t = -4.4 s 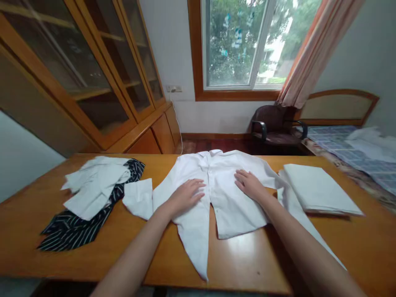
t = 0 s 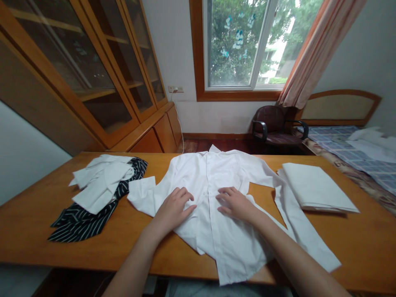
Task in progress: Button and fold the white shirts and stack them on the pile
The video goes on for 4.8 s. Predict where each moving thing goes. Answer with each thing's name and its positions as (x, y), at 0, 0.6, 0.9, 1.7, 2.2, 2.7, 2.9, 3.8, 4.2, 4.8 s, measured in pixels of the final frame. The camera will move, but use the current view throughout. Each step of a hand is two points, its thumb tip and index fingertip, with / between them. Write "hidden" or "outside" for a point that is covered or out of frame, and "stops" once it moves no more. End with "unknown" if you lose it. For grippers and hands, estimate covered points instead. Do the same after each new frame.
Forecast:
white long-sleeved shirt: (212, 202) (215, 194) (215, 192) (213, 195) (213, 198) (213, 199) (213, 199) (213, 205) stops
left hand: (193, 205)/(192, 203) (195, 223)/(200, 213) (198, 216)/(200, 218) (189, 213)/(199, 202) (176, 200)/(180, 199) (215, 230)/(222, 223) (197, 194)/(202, 189) (168, 213)/(175, 215) (169, 204)/(171, 207) (208, 178)/(206, 180)
right hand: (220, 208)/(217, 199) (225, 190)/(222, 182) (226, 187)/(223, 180) (217, 203)/(213, 197) (217, 209)/(216, 207) (220, 207)/(221, 211) (220, 208)/(219, 209) (218, 217)/(222, 222) (221, 213)/(228, 214) (213, 192)/(217, 190)

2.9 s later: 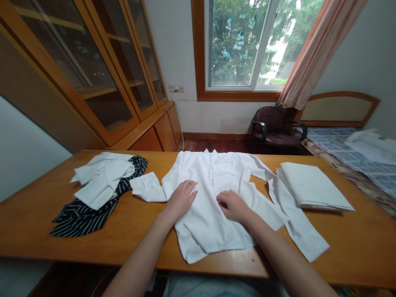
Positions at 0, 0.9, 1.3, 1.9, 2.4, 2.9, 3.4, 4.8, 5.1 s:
white long-sleeved shirt: (212, 196) (212, 203) (213, 203) (212, 202) (208, 205) (207, 201) (208, 199) stops
left hand: (197, 191)/(201, 187) (168, 209)/(175, 212) (169, 200)/(171, 204) (207, 176)/(206, 178) (201, 181)/(200, 185) (203, 191)/(206, 184) (204, 185)/(204, 180) (206, 187)/(207, 186) (207, 187)/(207, 186)
right hand: (219, 205)/(218, 206) (217, 214)/(221, 218) (220, 209)/(227, 211) (213, 190)/(217, 188) (207, 194)/(211, 193) (211, 191)/(212, 190) (212, 189)/(213, 189) (215, 188)/(214, 191) (215, 184)/(213, 187)

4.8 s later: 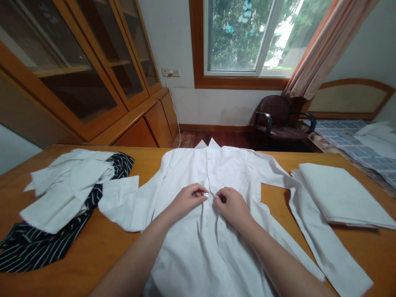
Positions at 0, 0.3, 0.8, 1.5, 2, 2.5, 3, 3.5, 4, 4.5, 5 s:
right hand: (218, 198)/(217, 201) (218, 194)/(215, 197) (216, 193)/(213, 195) (215, 194)/(212, 196) stops

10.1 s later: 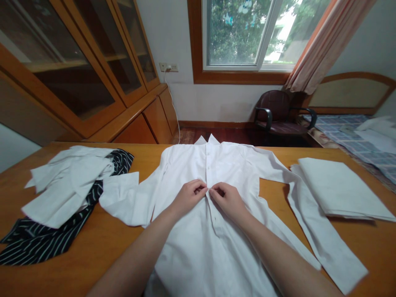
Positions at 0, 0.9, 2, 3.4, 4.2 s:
left hand: (208, 189)/(208, 192) (207, 189)/(207, 193) (208, 188)/(207, 191) (208, 190)/(208, 193) (204, 194)/(206, 184)
right hand: (211, 191)/(211, 194) (212, 190)/(212, 195) (212, 191)/(211, 189) (214, 186)/(213, 188) (223, 207)/(218, 194)

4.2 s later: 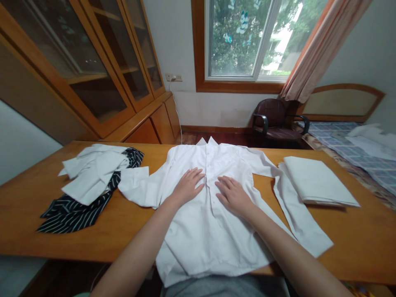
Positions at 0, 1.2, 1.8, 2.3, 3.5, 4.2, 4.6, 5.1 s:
white long-sleeved shirt: (210, 202) (208, 191) (210, 192) (209, 193) (210, 193) (212, 194) stops
left hand: (203, 184)/(205, 176) (189, 181)/(191, 174) (208, 192)/(211, 188) (205, 191)/(207, 191) (208, 192)/(208, 193) (209, 192)/(211, 192) (211, 196)/(211, 197) (210, 196)/(212, 196)
right hand: (219, 194)/(215, 184) (227, 182)/(224, 176) (231, 180)/(228, 181) (216, 205)/(212, 201) (225, 202)/(220, 201) (237, 191)/(235, 192) (230, 200)/(229, 200) (232, 201)/(227, 203)

